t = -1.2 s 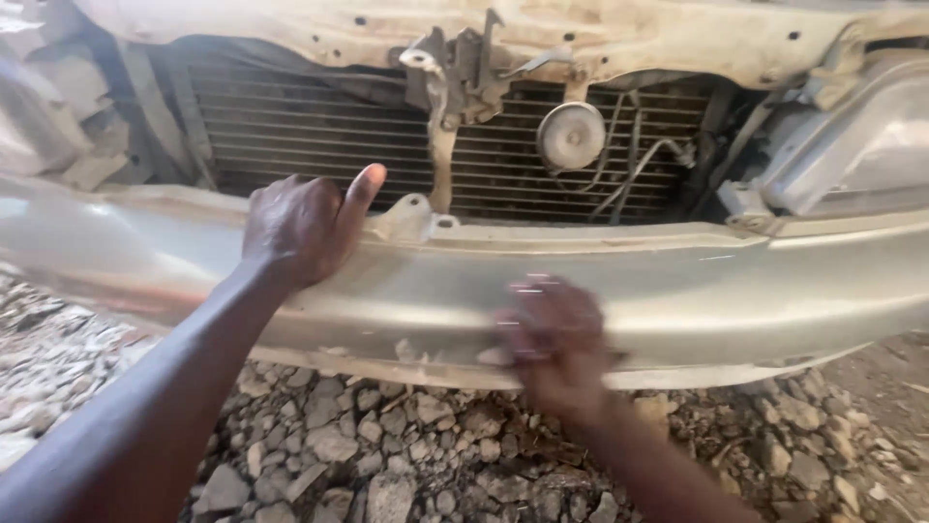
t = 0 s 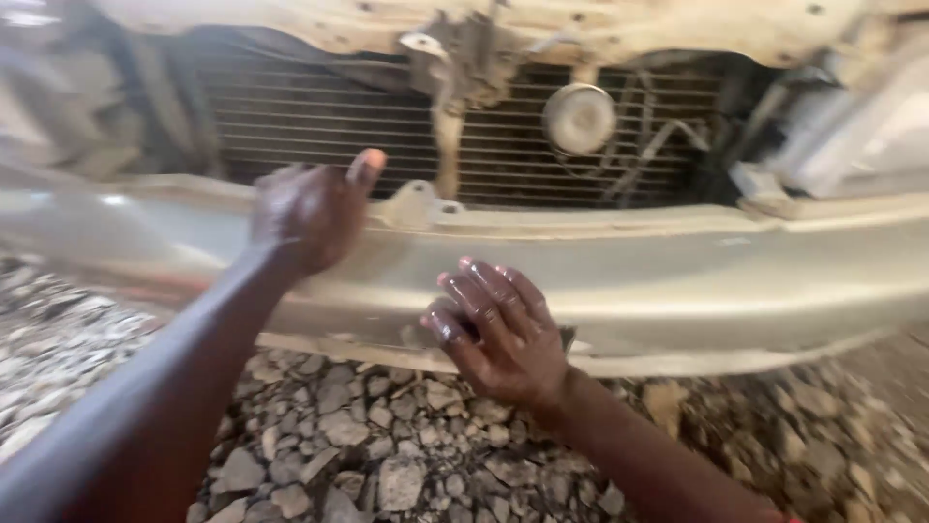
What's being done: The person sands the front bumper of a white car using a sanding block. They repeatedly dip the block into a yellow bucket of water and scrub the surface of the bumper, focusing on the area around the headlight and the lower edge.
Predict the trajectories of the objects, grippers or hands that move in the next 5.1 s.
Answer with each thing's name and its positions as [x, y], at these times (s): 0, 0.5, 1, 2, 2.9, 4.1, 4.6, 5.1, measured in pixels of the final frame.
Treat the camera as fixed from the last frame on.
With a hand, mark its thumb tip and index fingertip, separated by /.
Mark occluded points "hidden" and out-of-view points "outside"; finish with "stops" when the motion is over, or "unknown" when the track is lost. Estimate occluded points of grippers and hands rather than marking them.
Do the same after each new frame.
dark sandpaper sanding block: [544, 334] [540, 333] [531, 341] [542, 333] [582, 319] [510, 337] [526, 336] [509, 342]
left hand: [378, 159]/[346, 229] [380, 161]/[336, 226] [377, 165]/[330, 229] [380, 153]/[334, 232] [383, 161]/[340, 225] [387, 154]/[332, 214] [375, 150]/[321, 229] [379, 156]/[322, 234]
right hand: [443, 326]/[443, 307] [437, 321]/[434, 305] [410, 328]/[406, 313] [425, 329]/[431, 308] [495, 300]/[496, 276] [412, 336]/[401, 328] [430, 347]/[437, 310] [408, 345]/[400, 323]

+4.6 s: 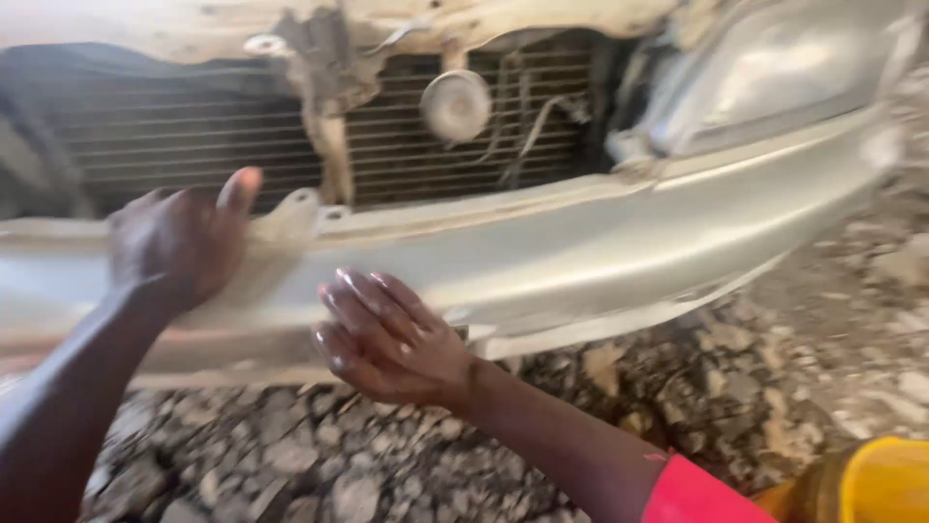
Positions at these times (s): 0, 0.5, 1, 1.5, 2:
dark sandpaper sanding block: [438, 336] [424, 344] [606, 305] stops
left hand: [264, 174]/[222, 260] [270, 178]/[226, 265] [261, 176]/[221, 269] [254, 180]/[217, 271] [255, 189]/[207, 287]
right hand: [345, 363]/[342, 325] [320, 365]/[308, 344] [582, 264]/[592, 237] [606, 261]/[605, 220] [610, 276]/[608, 236]

